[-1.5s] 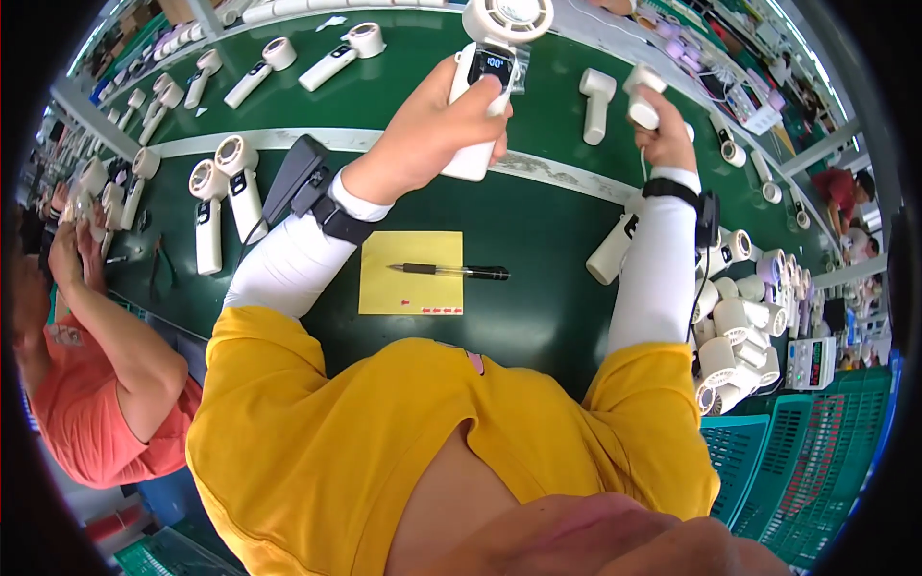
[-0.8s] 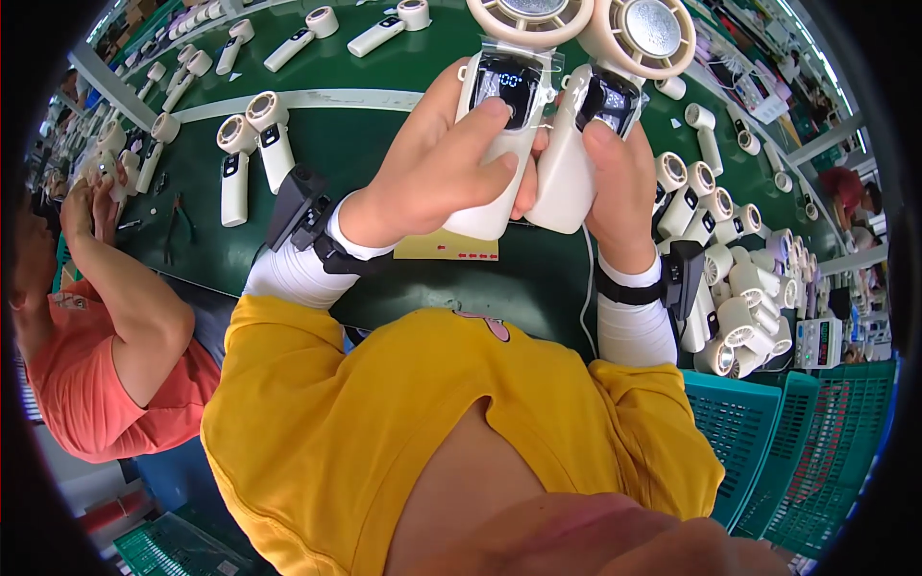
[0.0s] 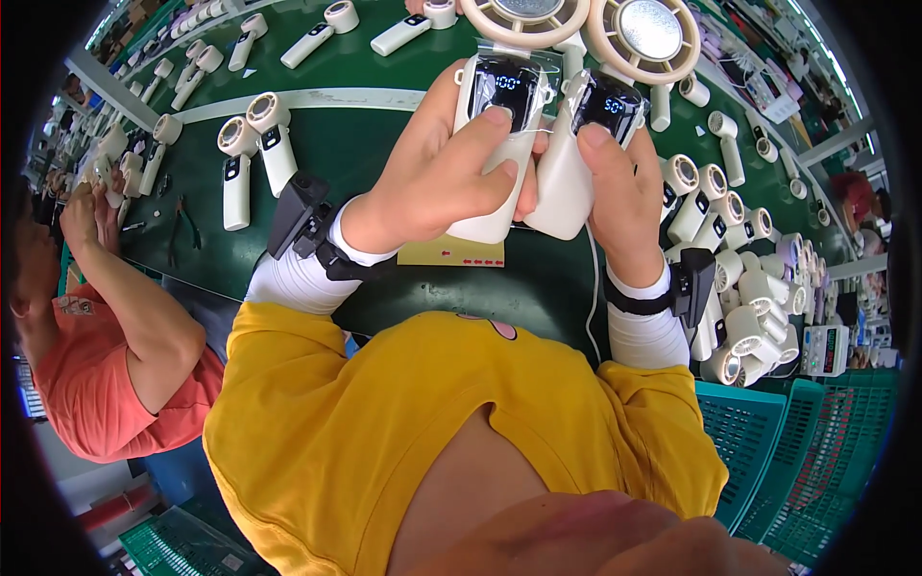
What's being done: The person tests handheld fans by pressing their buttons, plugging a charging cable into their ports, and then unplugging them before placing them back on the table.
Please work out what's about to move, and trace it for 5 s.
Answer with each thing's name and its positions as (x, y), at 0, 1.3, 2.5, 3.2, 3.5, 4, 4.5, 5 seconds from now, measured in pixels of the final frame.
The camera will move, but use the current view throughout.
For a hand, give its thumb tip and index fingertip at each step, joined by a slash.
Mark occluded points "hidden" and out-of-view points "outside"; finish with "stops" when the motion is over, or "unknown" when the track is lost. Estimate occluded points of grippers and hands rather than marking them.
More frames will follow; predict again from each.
white handheld fan: (501, 108) (485, 92) (622, 149) (148, 406) (138, 341) (565, 119) (567, 78) (570, 61)
white handheld fan: (602, 118) (559, 154) hidden (570, 200) stops
white charging cable: (594, 288) (594, 288) (620, 290) (592, 306) (619, 299) (617, 294) (621, 290) (624, 273)
left hand: (507, 167)/(526, 96) (503, 136)/(506, 77) (541, 227)/(564, 159) (221, 526)/(156, 342) (184, 517)/(63, 314) (498, 124)/(560, 70) (535, 119)/(537, 18) (541, 139)/(538, 9)
right hand: (591, 130)/(574, 105) (559, 140)/(548, 155) (675, 94)/(612, 78) (569, 185)/(539, 160) (627, 146)/(585, 166) (616, 171)/(593, 181) (597, 147)/(587, 176) (597, 117)/(578, 137)

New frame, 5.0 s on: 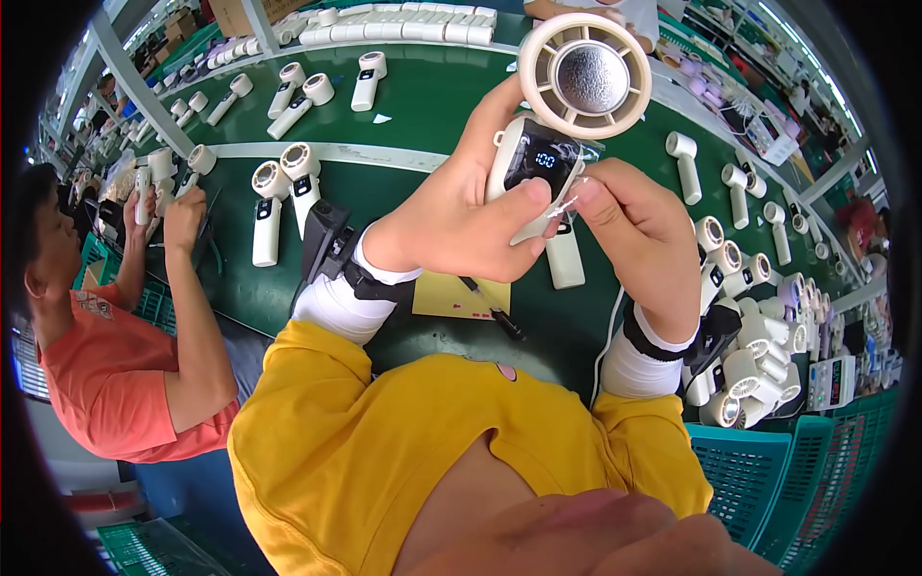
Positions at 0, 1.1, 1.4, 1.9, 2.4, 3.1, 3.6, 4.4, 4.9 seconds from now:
white handheld fan: (547, 151) (310, 193) (328, 196) stops
white handheld fan: (563, 252) (563, 252) (563, 252) (558, 210) (636, 250) (615, 229) (249, 472) (569, 205) (555, 175)
white charging cable: (612, 320) (771, 206) (781, 207) (759, 183) (648, 325) (632, 328) (654, 296) (625, 342) (617, 331)
left hand: (537, 205)/(539, 87) (334, 184)/(321, 165) (540, 210)/(543, 194) (557, 224)/(550, 199) (590, 290)/(579, 219) (587, 279)/(598, 218) (212, 411)/(251, 250) (535, 207)/(575, 161) (548, 219)/(564, 136)
right hand: (583, 185)/(570, 202) (784, 205)/(754, 187) (794, 214)/(767, 192) (770, 197)/(742, 182) (789, 228)/(708, 140) (748, 211)/(700, 147) (693, 169)/(664, 157) (600, 243)/(598, 246) (594, 206)/(591, 218)

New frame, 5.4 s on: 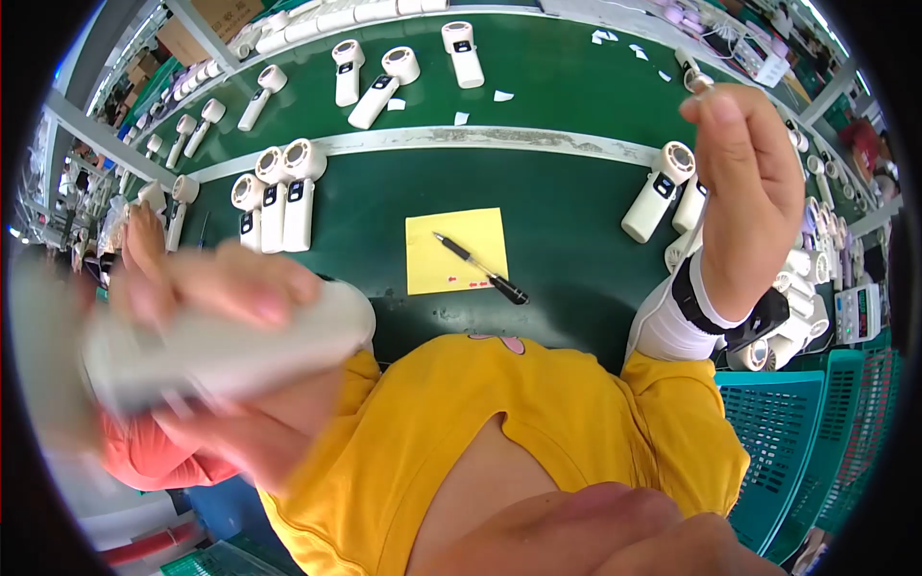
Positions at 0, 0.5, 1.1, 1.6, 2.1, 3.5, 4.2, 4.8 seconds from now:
white handheld fan: (187, 353) (523, 45) (704, 96) stops
white handheld fan: (462, 55) (462, 55) (474, 49) (418, 91) (356, 125) (425, 138) (460, 151) (511, 183)
white charging cable: (691, 245) (838, 192) (828, 194) (705, 116) (640, 106) (561, 264) (624, 235) (588, 295)
left hand: (206, 373)/(149, 214) (550, 71)/(534, 63) (497, 59)/(490, 62) (503, 134)/(494, 110) (473, 155)/(477, 89) (500, 204)/(522, 158) (509, 189)/(520, 116) (559, 222)/(546, 180)
right hand: (727, 98)/(696, 92) (856, 208)/(824, 180) (846, 206)/(811, 180) (717, 123)/(697, 126) (640, 114)/(637, 113) (533, 111)/(532, 82) (674, 79)/(638, 61) (717, 104)/(631, 47)

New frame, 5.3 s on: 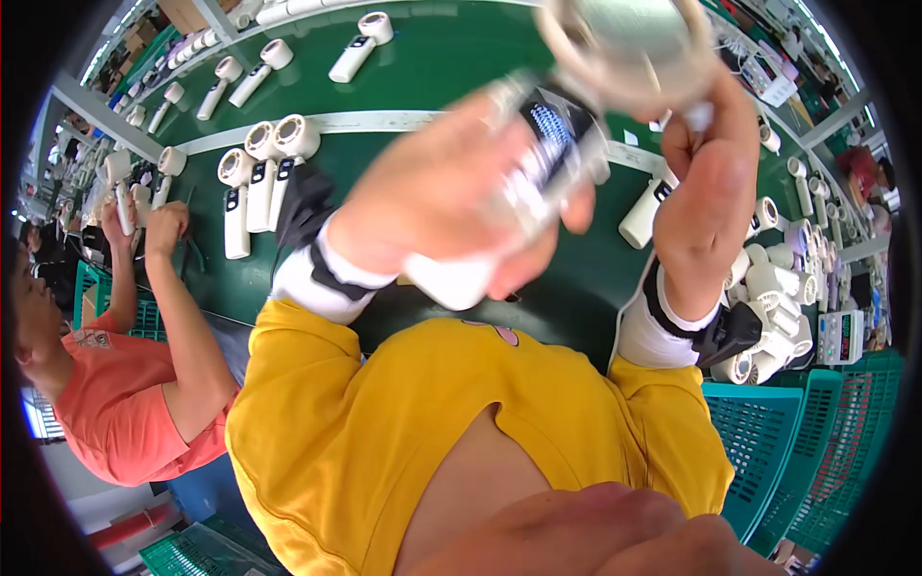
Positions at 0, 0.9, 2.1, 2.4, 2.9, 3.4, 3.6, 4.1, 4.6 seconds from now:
white handheld fan: (547, 144) (528, 139) (553, 101) (479, 67) outside (550, 49) (641, 85) stops
white handheld fan: (647, 210) (647, 210) (647, 210) (647, 210) (647, 210) (647, 210) (671, 202) (669, 146) (625, 204)
white charging cable: (634, 295) (624, 309) (628, 300) (656, 293) (700, 323) (779, 304) (773, 308) (724, 212) (620, 311)
left hand: (506, 158)/(585, 168) (515, 163)/(565, 107) (543, 168)/(549, 50) (489, 108)/(496, 29) (499, 73)/(485, 26) (554, 68)/(539, 52) (660, 171)/(634, 163) (632, 202)/(602, 178) (581, 251)/(601, 194)
right hand: (749, 160)/(695, 65) (601, 166)/(595, 173) (596, 141)/(590, 153) (657, 138)/(648, 145) (828, 178)/(809, 155) (886, 297)/(872, 259) (884, 284)/(868, 247) (776, 105)/(754, 91) (720, 85)/(650, 73)

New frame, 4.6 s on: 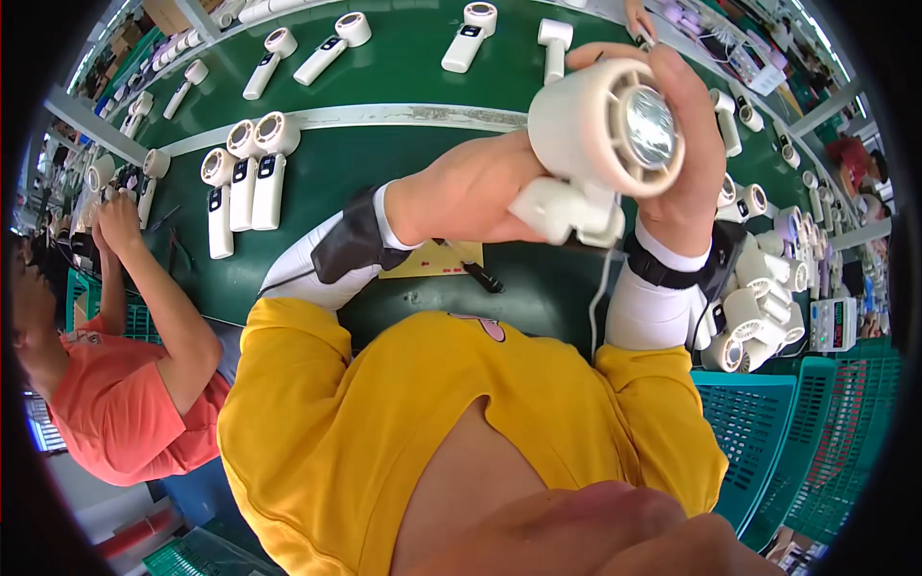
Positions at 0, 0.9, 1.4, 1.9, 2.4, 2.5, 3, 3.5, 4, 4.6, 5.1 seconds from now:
white handheld fan: (591, 166) (180, 159) (530, 87) (487, 17) (158, 422) (121, 279) (498, 27) (567, 53) stops
white handheld fan: (711, 208) (711, 208) (711, 208) (711, 208) (711, 208) (711, 208) (711, 208) (711, 208) (713, 210) (691, 147) (569, 171)
white handheld fan: (689, 189) (689, 189) (689, 189) (689, 189) (689, 189) (689, 189) (689, 189) (697, 190) (690, 170) stops
white charging cable: (601, 288) (620, 293) (616, 304) (606, 280) (683, 212) (684, 239) (754, 359) (750, 393) (754, 403) (692, 266) (579, 305)
left hand: (561, 232)/(580, 173) (182, 228)/(235, 89) (477, 130)/(535, 73) (508, 139)/(499, 18) (191, 503)/(85, 404) (137, 456)/(57, 292) (507, 51)/(494, 40) (685, 184)/(665, 168) (692, 229)/(680, 222) (657, 217)/(641, 165) (543, 225)/(552, 134)
right hand: (695, 61)/(625, 53) (555, 96)/(553, 98) (568, 171)/(578, 190) (559, 120)/(559, 134) (724, 97)/(698, 100) (729, 101)/(699, 104) (830, 445)/(820, 426) (798, 499)/(797, 483) (797, 507)/(796, 491) (821, 152)/(783, 103) (690, 82)/(629, 53)

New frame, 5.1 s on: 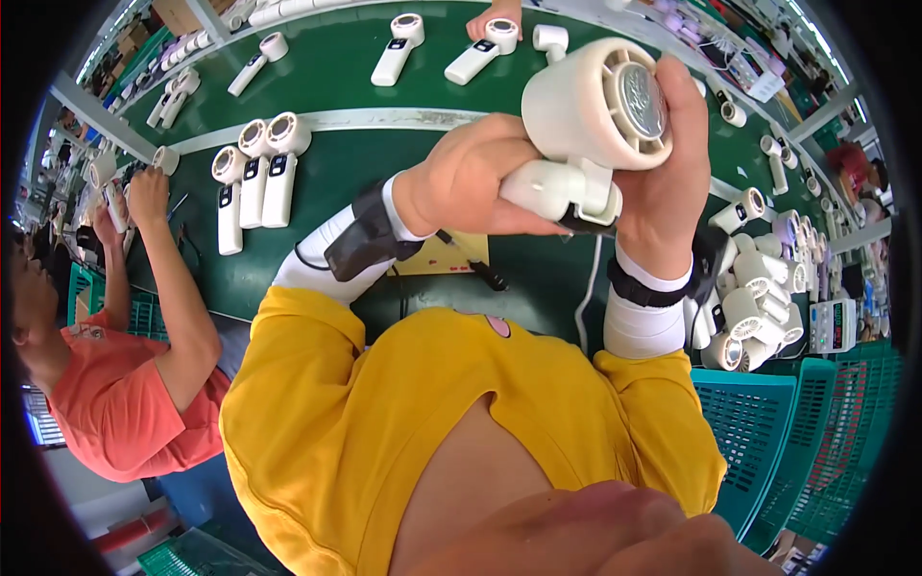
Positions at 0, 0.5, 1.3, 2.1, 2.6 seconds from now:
white handheld fan: (583, 151) (515, 105) (496, 115) (511, 91) (393, 53)
white charging cable: (591, 281) (618, 286) (602, 290) (602, 283) (679, 223)
left hand: (555, 212)/(565, 127) (445, 166)/(518, 106) (494, 133)/(527, 82) (518, 140)/(521, 51) (352, 113)/(381, 20)
right hand: (685, 80)/(633, 57) (646, 97)/(624, 61) (577, 152)/(569, 163) (560, 135)/(553, 164) (678, 107)/(658, 123)

